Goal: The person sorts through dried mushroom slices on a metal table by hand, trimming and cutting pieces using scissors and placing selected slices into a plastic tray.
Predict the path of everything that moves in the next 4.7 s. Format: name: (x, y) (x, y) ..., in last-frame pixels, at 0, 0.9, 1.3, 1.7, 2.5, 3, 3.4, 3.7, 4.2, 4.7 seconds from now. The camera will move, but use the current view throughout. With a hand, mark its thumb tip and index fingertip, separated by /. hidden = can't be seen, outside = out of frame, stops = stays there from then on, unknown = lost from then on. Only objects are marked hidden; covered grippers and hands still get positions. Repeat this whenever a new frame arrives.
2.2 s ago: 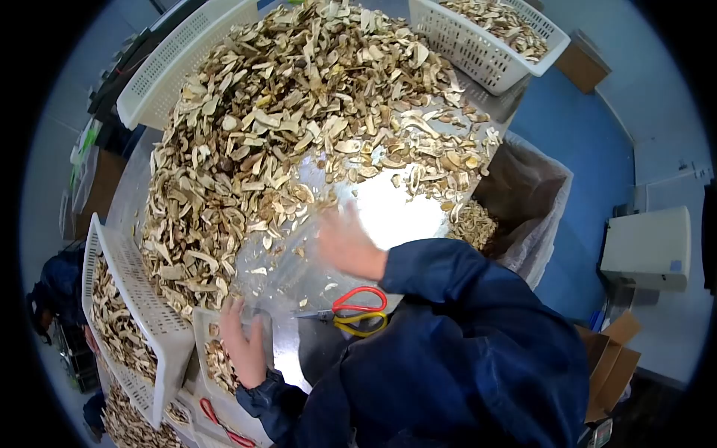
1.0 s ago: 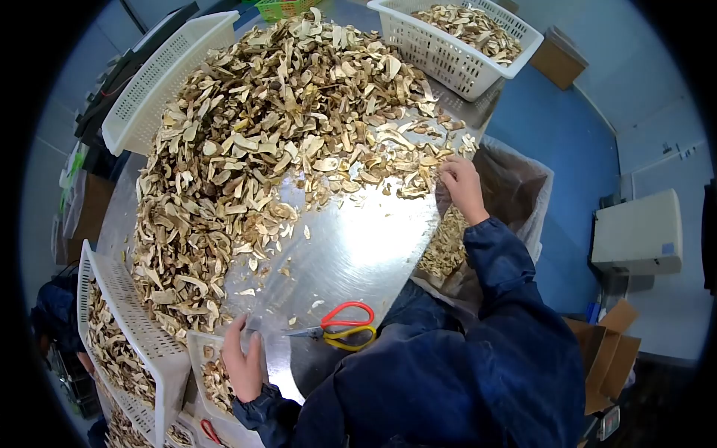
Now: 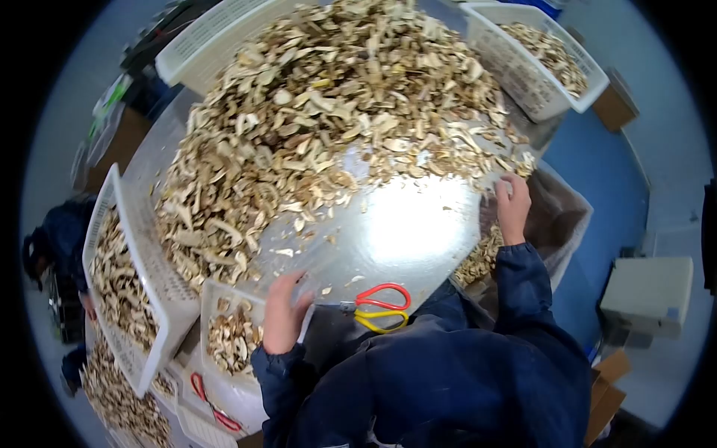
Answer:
left hand: (308, 295)/(300, 274) (313, 245)/(308, 240) (319, 245)/(318, 243) (327, 214)/(314, 221) (315, 224)/(311, 222) (338, 218)/(329, 216) (322, 219)/(305, 214) (314, 227)/(309, 217) (317, 227)/(314, 225) (312, 231)/(312, 225)
right hand: (502, 183)/(503, 180) (341, 171)/(332, 170) (337, 177)/(329, 176) (326, 166)/(315, 192) (318, 198)/(319, 205) (334, 161)/(326, 175) (336, 160)/(333, 168) (336, 162)/(334, 168) (319, 212)/(322, 213) (315, 196)/(315, 198)

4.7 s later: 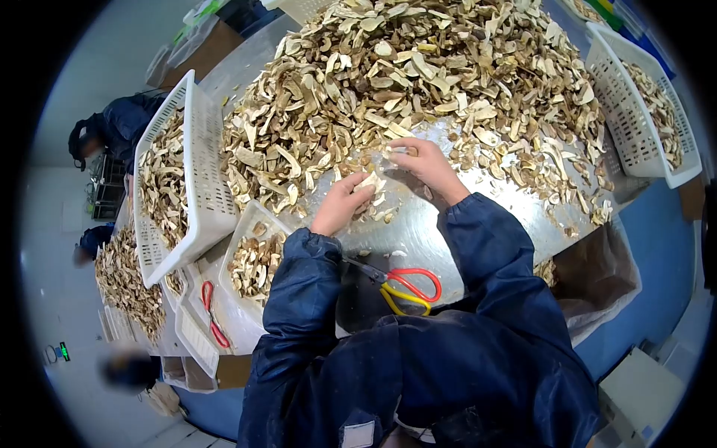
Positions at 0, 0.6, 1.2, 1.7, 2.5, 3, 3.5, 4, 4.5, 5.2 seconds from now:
handful of dried mushroom slices: hidden hidden hidden (356, 212) (349, 240) (346, 255) (324, 254) (325, 240) (318, 253) (324, 249)
left hand: (374, 189)/(376, 183) (343, 210)/(337, 211) (350, 215)/(358, 218) (341, 200)/(367, 209) (335, 221)/(343, 218) (336, 237)/(346, 233) (321, 224)/(332, 224) (334, 234)/(334, 231) (316, 229)/(320, 228) (318, 228)/(336, 220)
right hand: (390, 155)/(389, 157) (428, 128)/(415, 123) (384, 165)/(379, 168) (363, 197)/(371, 207) (391, 209)/(404, 204) (344, 218)/(355, 207) (342, 218)/(345, 213) (336, 233)/(341, 234) (348, 225)/(350, 231) (347, 201)/(347, 205)

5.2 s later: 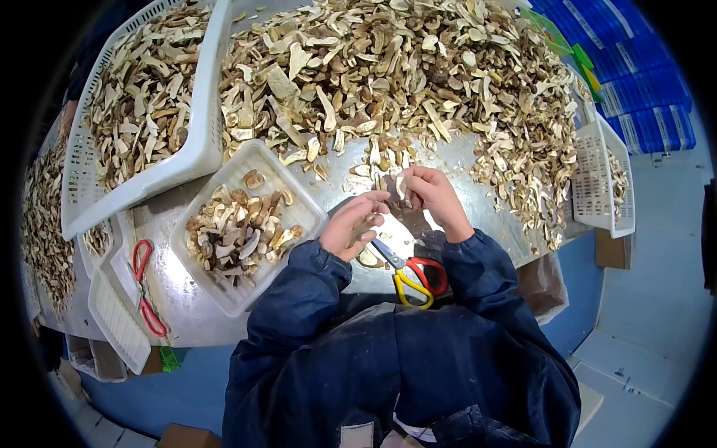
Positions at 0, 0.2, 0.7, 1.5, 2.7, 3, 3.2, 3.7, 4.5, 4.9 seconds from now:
handful of dried mushroom slices: (364, 224) (369, 228) (345, 216) (355, 219) (362, 220) (362, 222) (367, 220) (367, 219) hidden hidden
left hand: (369, 198)/(385, 195) (373, 202)/(387, 195) (338, 194)/(348, 198) (349, 191)/(358, 188) (354, 195)/(366, 190) (358, 190)/(372, 177) (359, 193)/(373, 181) (355, 197)/(370, 186) (245, 225)/(243, 203) (373, 210)/(373, 184)
right hand: (406, 179)/(399, 183) (396, 196)/(389, 198) (371, 265)/(382, 260) (387, 169)/(391, 165) (388, 149)/(395, 145) (403, 145)/(401, 152) (402, 147)/(407, 141) (384, 157)/(385, 153) (394, 179)/(401, 176) (420, 189)/(404, 194)

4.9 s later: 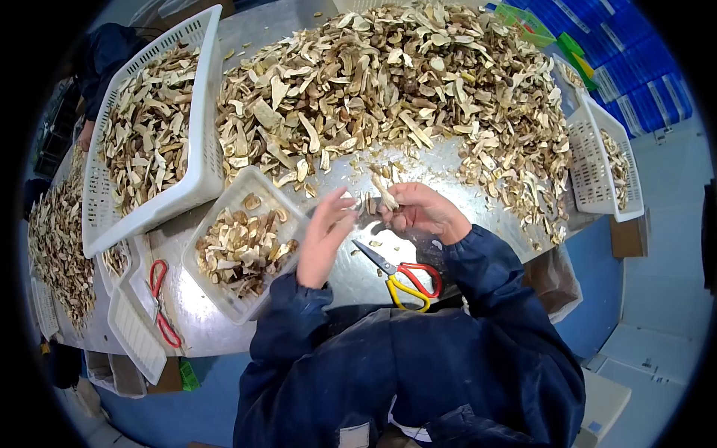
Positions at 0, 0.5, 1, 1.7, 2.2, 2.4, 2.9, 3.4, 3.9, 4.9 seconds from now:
long pale mushroom slice: (385, 195) (380, 208) hidden hidden hidden hidden hidden hidden hidden hidden
left hand: (348, 217)/(347, 194) (363, 218)/(358, 203) (344, 229)/(344, 208) (386, 217)/(387, 199) (373, 198)/(380, 180) (366, 196)/(380, 179) (354, 193)/(361, 172) (371, 199)/(383, 183) (380, 207)/(386, 208) (391, 216)/(393, 209)
right hand: (394, 194)/(381, 201) (392, 211)/(392, 216) (358, 194)/(359, 181) (540, 220)/(544, 220) (458, 97)/(461, 78) (455, 119)/(447, 93) (462, 168)/(453, 149) (416, 177)/(418, 169) (396, 226)/(393, 224) (410, 212)/(408, 216)

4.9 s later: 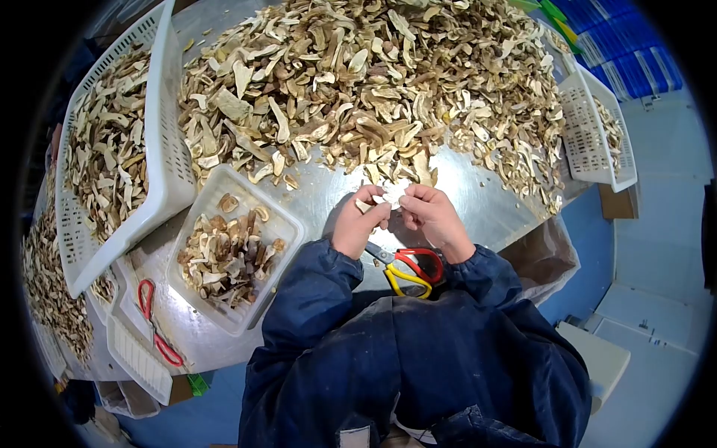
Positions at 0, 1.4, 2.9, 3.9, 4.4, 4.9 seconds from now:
handful of dried mushroom slices: (379, 200) (375, 207) (337, 207) (343, 214) (330, 209) (337, 208)
left hand: (384, 203)/(385, 194) (365, 187)/(382, 184) (323, 185)/(325, 171) (334, 187)/(336, 183) (311, 192)/(316, 178) (321, 185)/(329, 173)
right hand: (404, 197)/(403, 202) (418, 182)/(419, 183) (390, 182)/(397, 180) (390, 184)/(391, 192) (370, 167)/(375, 162) (370, 178)/(380, 182)

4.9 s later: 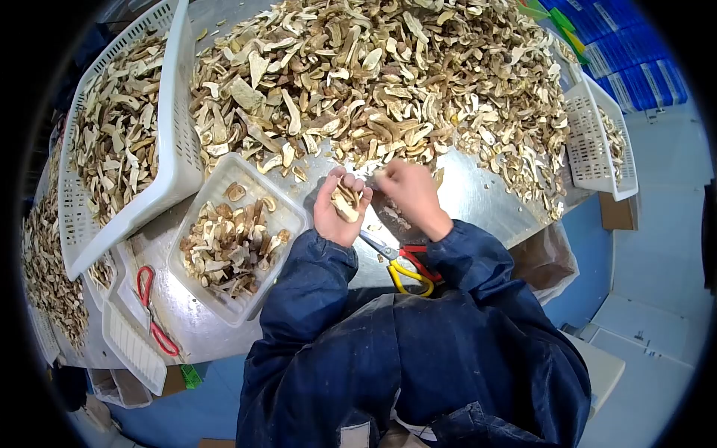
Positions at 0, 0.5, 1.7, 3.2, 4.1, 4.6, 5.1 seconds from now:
handful of dried mushroom slices: (345, 202) (354, 204) (362, 199) (366, 209) (364, 207) (370, 209) (375, 205)
left hand: (330, 177)/(339, 166) (345, 177)/(350, 169) (384, 193)/(384, 192) (358, 186)/(371, 175) (348, 184)/(366, 169) (360, 184)/(370, 170) (390, 197)/(390, 183)
right hand: (379, 174)/(388, 179) (396, 169)/(397, 167) (390, 196)/(394, 199) (443, 183)/(448, 187) (426, 185)/(431, 178) (409, 184)/(416, 177) (408, 195)/(402, 188)

